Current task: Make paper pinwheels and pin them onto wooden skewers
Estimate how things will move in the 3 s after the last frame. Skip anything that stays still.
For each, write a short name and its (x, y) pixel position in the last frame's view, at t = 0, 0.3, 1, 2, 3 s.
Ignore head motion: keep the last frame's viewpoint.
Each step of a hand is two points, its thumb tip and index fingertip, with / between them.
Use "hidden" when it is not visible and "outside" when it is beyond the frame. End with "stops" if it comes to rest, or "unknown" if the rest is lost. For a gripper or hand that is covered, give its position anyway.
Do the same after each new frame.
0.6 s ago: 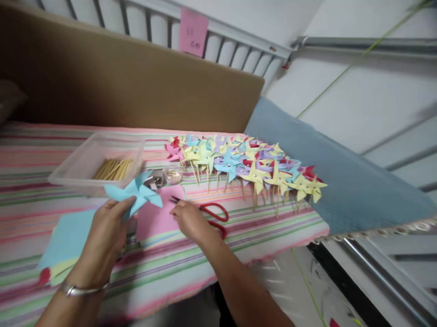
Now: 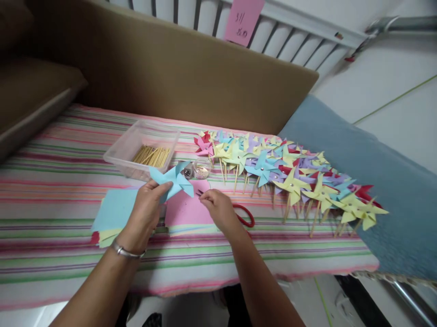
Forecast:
light blue paper pinwheel: (173, 181) (183, 185) (191, 189) (197, 196) (197, 197)
left hand: (175, 182)/(172, 182) (186, 187)/(183, 183) (198, 193)/(196, 189) (203, 196)/(203, 191) (205, 197)/(203, 193)
right hand: (203, 200)/(200, 203) (202, 195)/(199, 196) (197, 196)/(196, 195) (202, 197)/(204, 199) (201, 197)/(205, 196)

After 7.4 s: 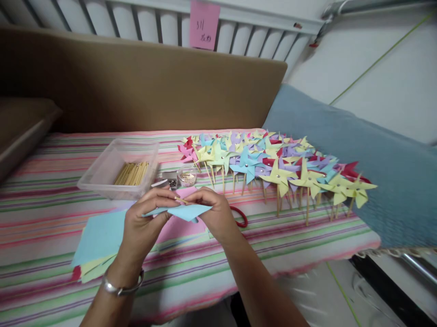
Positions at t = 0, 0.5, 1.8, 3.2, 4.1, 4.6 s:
left hand: (178, 207)/(181, 205) (178, 207)/(180, 206) (179, 206)/(180, 208) (175, 207)/(178, 209) (174, 207)/(177, 209) (177, 205)/(171, 204)

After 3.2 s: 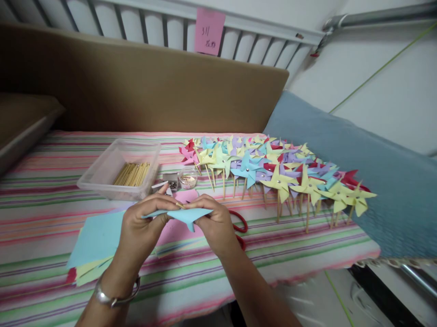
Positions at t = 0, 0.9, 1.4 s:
left hand: (177, 210)/(180, 212) (175, 209)/(179, 212) (178, 208)/(173, 206)

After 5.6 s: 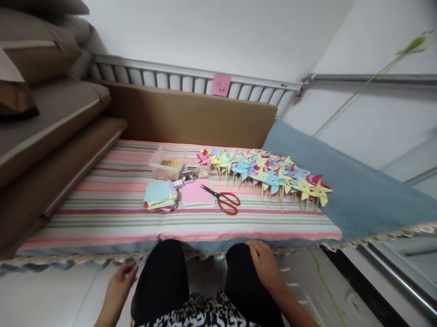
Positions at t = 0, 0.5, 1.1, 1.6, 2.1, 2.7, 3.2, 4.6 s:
light blue paper square: (157, 192) (159, 191) (160, 191) (159, 189) (161, 186) (179, 194) (210, 204) (208, 186)
left hand: (141, 255)/(139, 255) (167, 199)/(166, 195) (165, 199)/(166, 195) (166, 196)/(167, 195) (162, 190)/(164, 190) (178, 180)/(176, 186) (212, 186)/(208, 190) (213, 186)/(209, 186)
right hand: (251, 244)/(244, 244) (247, 244)/(241, 243) (258, 248)/(251, 248) (261, 249)/(253, 248) (262, 250)/(254, 248) (241, 229)/(236, 224) (216, 193)/(216, 193) (219, 184)/(220, 183)

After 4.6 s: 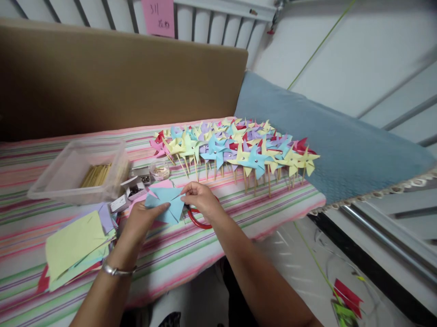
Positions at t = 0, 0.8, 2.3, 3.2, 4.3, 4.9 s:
light blue paper square: (166, 203) (162, 203) (122, 193) (133, 196) (119, 191) (156, 193)
red-handled scissors: (191, 213) (191, 213) (195, 227) (187, 232) (188, 229) (185, 193)
left hand: (171, 204)/(167, 201) (168, 202)/(165, 196) (126, 191)/(123, 187) (135, 195)/(133, 187) (124, 188)/(120, 184) (158, 191)/(157, 185)
right hand: (181, 198)/(182, 194) (180, 198)/(179, 191) (186, 235)/(181, 222) (170, 238)/(173, 239) (177, 237)/(175, 231) (169, 200)/(176, 187)

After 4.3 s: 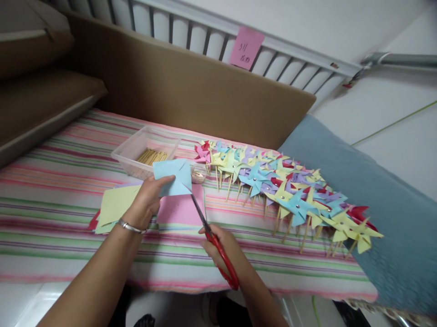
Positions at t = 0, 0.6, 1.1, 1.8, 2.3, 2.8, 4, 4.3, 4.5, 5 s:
light blue paper square: (173, 177) (198, 192) (175, 177) (175, 175) (177, 176) (178, 177) (204, 194) (206, 199) (201, 205) (175, 176)
red-handled scissors: (212, 239) (222, 204) (207, 219) (200, 231) (200, 231) (200, 229) (225, 205) (228, 205) (221, 208) (199, 230)
left hand: (179, 177)/(174, 172) (203, 192)/(201, 186) (178, 176)/(174, 171) (175, 175)/(173, 169) (177, 176)/(175, 171) (178, 176)/(173, 169) (204, 194)/(202, 186) (198, 191)/(199, 190) (203, 205)/(202, 197) (177, 176)/(174, 169)
right hand: (202, 241)/(200, 235) (208, 204)/(216, 195) (196, 213)/(195, 207) (186, 225)/(187, 231) (186, 224)/(188, 230) (187, 222)/(189, 228) (210, 203)/(218, 193) (214, 208)/(218, 195) (209, 213)/(211, 195) (189, 222)/(186, 216)

